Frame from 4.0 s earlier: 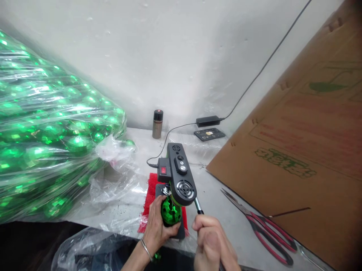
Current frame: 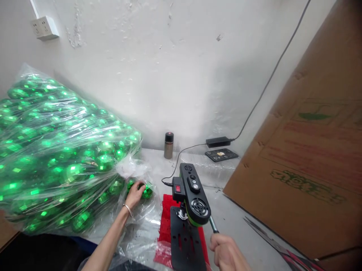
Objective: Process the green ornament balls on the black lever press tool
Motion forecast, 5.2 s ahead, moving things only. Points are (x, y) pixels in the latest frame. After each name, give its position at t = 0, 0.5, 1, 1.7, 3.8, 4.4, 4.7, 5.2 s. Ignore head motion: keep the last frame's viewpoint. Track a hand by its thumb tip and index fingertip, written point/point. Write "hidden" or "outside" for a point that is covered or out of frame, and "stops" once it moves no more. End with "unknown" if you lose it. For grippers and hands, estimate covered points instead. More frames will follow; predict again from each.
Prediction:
press lever with black grip: hidden hidden (229, 248) (230, 252) (222, 247) (230, 247) (223, 248) (220, 245)
green faceted ornament ball: (146, 191) (147, 191) (161, 208) (187, 238) (188, 239) (189, 238) hidden hidden
green faceted ornament ball: (132, 186) (132, 186) (132, 186) (132, 186) (132, 186) (132, 186) (132, 186) (140, 190)

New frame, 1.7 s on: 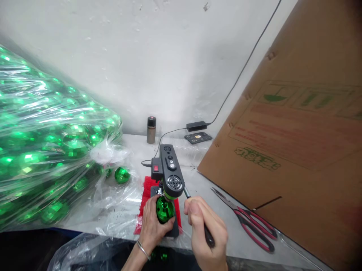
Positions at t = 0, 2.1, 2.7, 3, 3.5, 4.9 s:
press lever with black grip: (197, 215) (192, 212) (198, 211) (192, 213) (190, 211) (196, 214)
green faceted ornament ball: (122, 175) (122, 175) (122, 175) (122, 175) (121, 173) (165, 209)
right hand: (192, 205)/(188, 223) (194, 214)/(185, 233) (193, 202)/(186, 223) (191, 210)/(184, 226) (188, 213)/(185, 229) (192, 209)/(187, 226)

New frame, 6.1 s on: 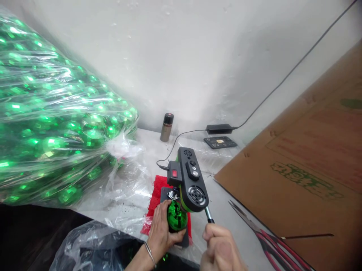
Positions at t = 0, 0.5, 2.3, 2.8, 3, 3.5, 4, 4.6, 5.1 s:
press lever with black grip: (214, 230) hidden hidden (226, 236) (224, 238) (225, 239) (227, 237) (228, 239) (216, 238)
green faceted ornament ball: hidden hidden hidden hidden (166, 209) (171, 214) (173, 215) (176, 213) (176, 216)

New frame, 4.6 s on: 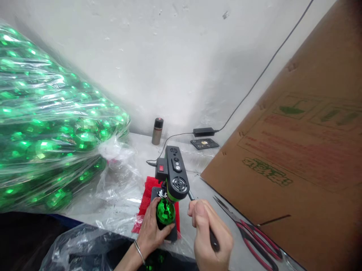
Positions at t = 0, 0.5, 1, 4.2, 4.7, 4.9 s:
press lever with black grip: (201, 216) (195, 220) (195, 220) hidden hidden hidden
green faceted ornament ball: hidden hidden hidden hidden (101, 169) (123, 180)
right hand: (198, 205)/(191, 224) (196, 219)/(186, 237) (195, 220)/(185, 237) unknown

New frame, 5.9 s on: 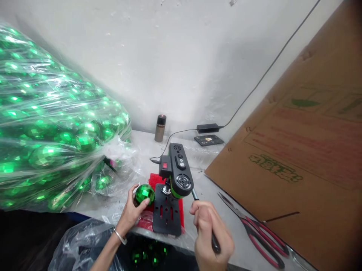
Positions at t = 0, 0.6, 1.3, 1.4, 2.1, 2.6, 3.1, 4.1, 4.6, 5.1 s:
press lever with black grip: (204, 217) (207, 211) (207, 214) (206, 214) (202, 213) (199, 212) (199, 213) (199, 206) (200, 210) (201, 213)
green faceted ornament ball: (144, 196) (161, 205) (170, 209) (169, 210) (171, 210) (171, 209) (172, 209) hidden hidden hidden
green faceted ornament ball: hidden hidden hidden hidden hidden hidden hidden hidden (119, 164) (132, 182)
left hand: (147, 197)/(139, 185) (165, 213)/(156, 191) (176, 217)/(167, 195) (175, 216)/(168, 195) (176, 217)/(168, 196) (175, 219)/(165, 195) (174, 218)/(165, 195) unknown
right hand: (202, 208)/(195, 228) (205, 200)/(195, 218) (204, 204)/(197, 223) (203, 206)/(196, 225) unknown

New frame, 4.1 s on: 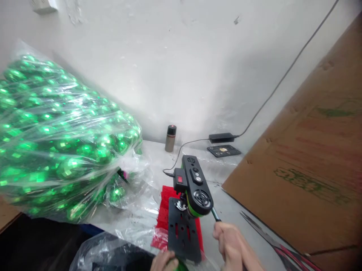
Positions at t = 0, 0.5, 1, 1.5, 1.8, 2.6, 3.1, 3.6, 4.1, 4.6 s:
press lever with black grip: (222, 229) (223, 233) (224, 237) (230, 242) (230, 238) (232, 237) (231, 238) (226, 238) stops
green faceted ornament ball: hidden (130, 175) (144, 194) (159, 218) (160, 220) (183, 227) stops

